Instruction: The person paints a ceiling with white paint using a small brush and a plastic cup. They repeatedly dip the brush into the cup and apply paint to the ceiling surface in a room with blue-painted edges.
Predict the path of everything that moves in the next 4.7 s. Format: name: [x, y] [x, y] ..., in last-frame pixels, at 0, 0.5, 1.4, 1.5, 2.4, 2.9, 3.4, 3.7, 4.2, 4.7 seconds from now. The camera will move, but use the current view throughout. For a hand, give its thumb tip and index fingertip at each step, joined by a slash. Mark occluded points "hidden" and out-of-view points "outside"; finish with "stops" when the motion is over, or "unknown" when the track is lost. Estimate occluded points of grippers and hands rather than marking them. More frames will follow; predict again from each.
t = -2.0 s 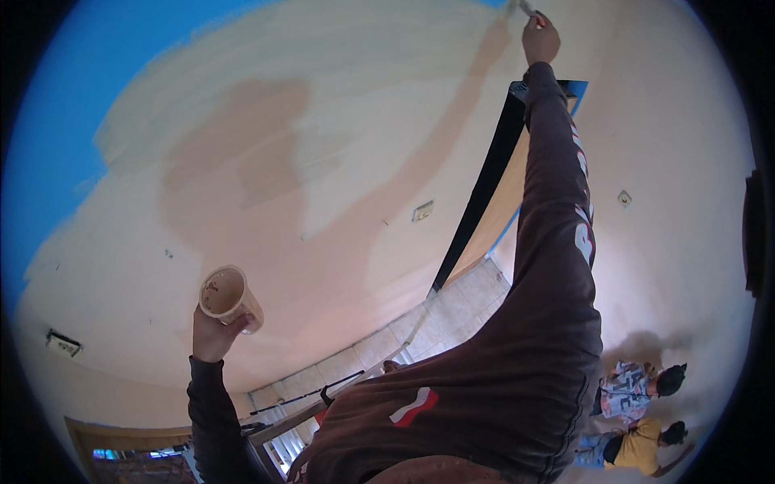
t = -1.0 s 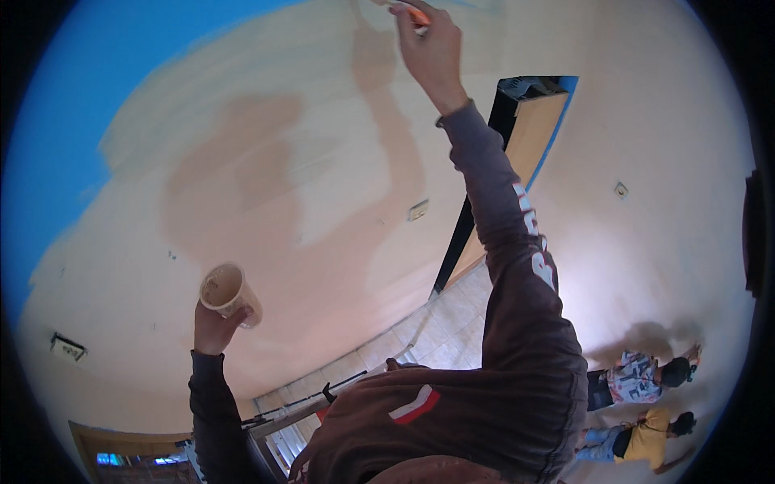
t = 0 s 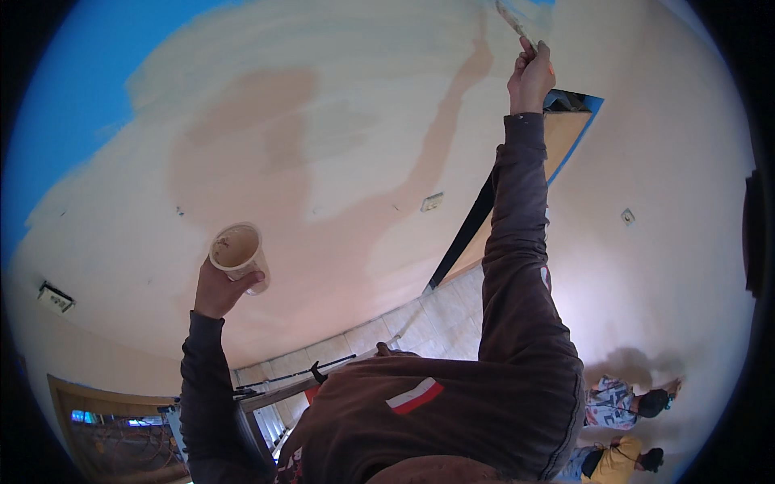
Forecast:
paintbrush with orange-tipped handle: [522, 34] [549, 19] outside outside [386, 135] [390, 16] outside outside outside outside
right hand: [545, 44]/[533, 40] [571, 18]/[549, 24] outside outside [436, 108]/[411, 117] outside/[382, 7] outside outside outside outside

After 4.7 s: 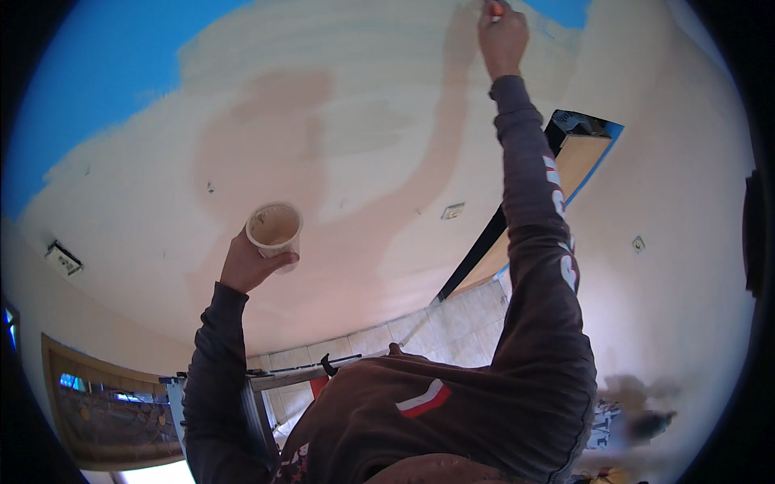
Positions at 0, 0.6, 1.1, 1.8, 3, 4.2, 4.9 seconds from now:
paintbrush with orange-tipped handle: [494, 7] outside [345, 42] hidden outside [272, 223] [324, 189]
right hand: [491, 4]/outside [287, 2]/outside [387, 31]/[371, 41] [181, 40]/[179, 27] [457, 3]/outside [274, 222]/[272, 216] [338, 160]/[333, 167]

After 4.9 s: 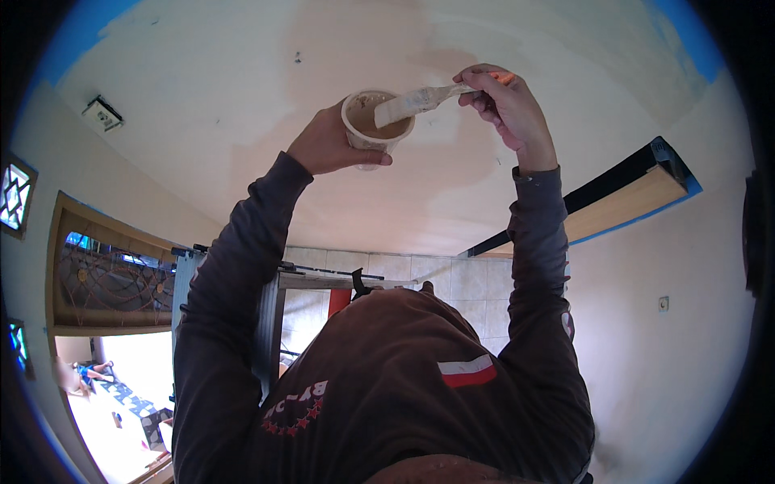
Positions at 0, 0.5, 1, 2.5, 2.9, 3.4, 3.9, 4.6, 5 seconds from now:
plastic paint cup: [377, 126] [376, 123] [371, 126] [373, 116] [376, 114] [366, 109] [358, 100] [361, 101] [364, 104]
paintbrush with orange-tipped handle: [441, 94] [435, 96] [432, 104] [437, 97] [437, 98] [430, 89] [421, 81] outside outside
left hand: [386, 161]/[381, 103] [390, 159]/[379, 99] [386, 156]/[374, 97] [391, 147]/[372, 89] [392, 145]/[373, 90] [387, 134]/[362, 85] [382, 119]/[355, 80] [386, 124]/[355, 84] [385, 126]/[360, 87]
right hand: [468, 72]/[458, 77] [480, 75]/[462, 93] [478, 88]/[462, 108] [474, 97]/[458, 95] [475, 98]/[460, 96] [468, 91]/[454, 88] [460, 84]/[445, 84] outside outside

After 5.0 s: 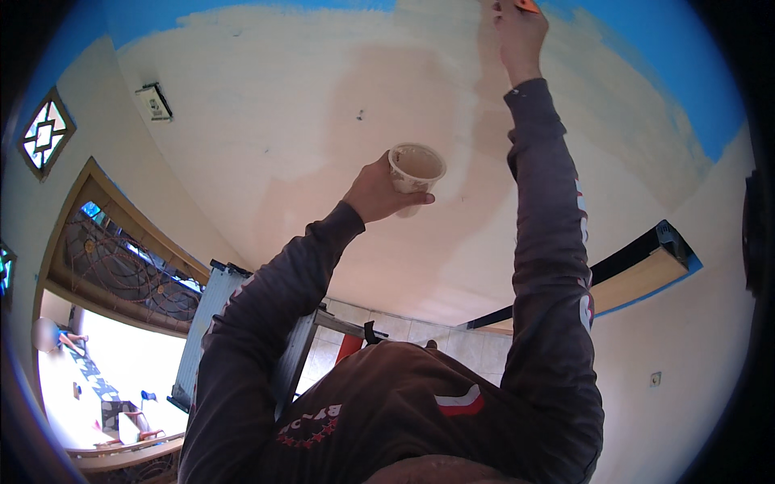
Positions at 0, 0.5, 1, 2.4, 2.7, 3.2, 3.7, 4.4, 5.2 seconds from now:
plastic paint cup: [414, 174] [409, 177] [410, 177] [408, 181] [408, 182] [409, 179] [403, 181] stops
paintbrush with orange-tipped handle: [518, 2] [628, 71] [524, 12] [667, 113] [621, 67] outside [631, 70] [695, 142] [659, 98]
left hand: [430, 198]/[412, 158] [429, 200]/[411, 161] [429, 201]/[409, 160] [426, 202]/[409, 165] [423, 202]/[409, 166] [424, 202]/[408, 163] [419, 203]/[405, 167] [416, 202]/[406, 169] [412, 201]/[403, 170]
right hand: outside [639, 80]/[634, 76] [534, 15]/[527, 9] [676, 124]/[672, 119] [628, 70]/[622, 61] outside [638, 74]/[632, 70] [699, 144]/[692, 143] [670, 102]/[661, 100]

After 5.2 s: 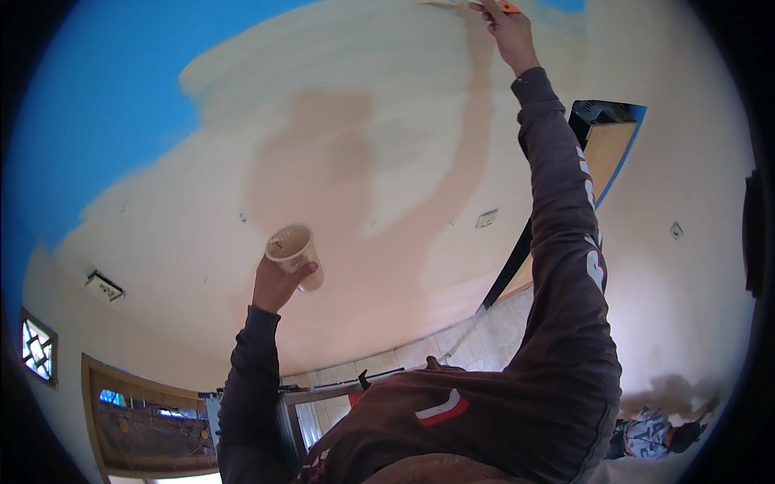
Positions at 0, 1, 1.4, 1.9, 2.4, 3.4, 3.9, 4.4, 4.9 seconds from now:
paintbrush with orange-tipped handle: [472, 4] [501, 27] [386, 13] [362, 9] [417, 1] [266, 83] [211, 98] [378, 21] [538, 24]
right hand: outside/[477, 3] [496, 13]/[497, 14] [387, 10]/[394, 9] [368, 7]/[367, 13] [432, 3]/[423, 5] [271, 74]/[266, 74] [216, 94]/[216, 92] [392, 18]/[385, 17] [548, 24]/[541, 23]

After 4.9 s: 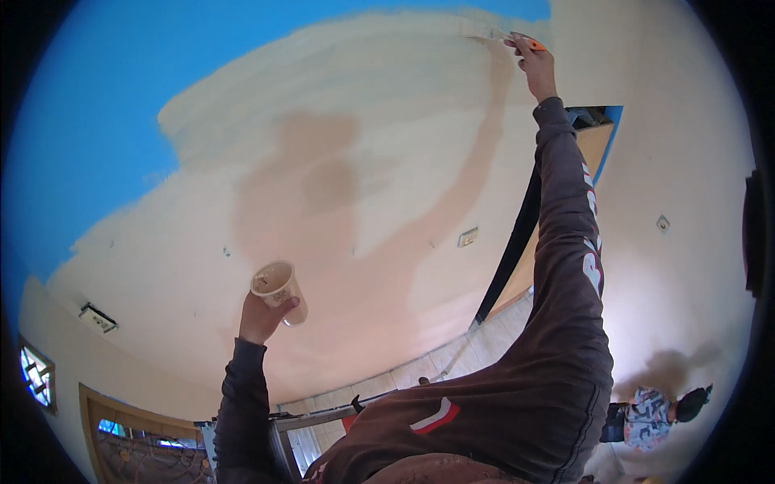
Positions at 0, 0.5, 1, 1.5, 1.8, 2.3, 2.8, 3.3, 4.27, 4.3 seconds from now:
paintbrush with orange-tipped handle: [506, 38] [540, 43] [545, 45] [493, 43] [545, 60] [562, 47] [525, 51] [501, 102] [427, 284] [422, 289]
right hand: [515, 37]/[509, 36] [551, 43]/[545, 43] [546, 46]/[549, 44] [494, 45]/[498, 39] [548, 60]/[550, 58] [564, 48]/[566, 45] [521, 53]/[527, 47] [515, 111]/[509, 105] [442, 298]/[431, 300] [439, 302]/[426, 304]

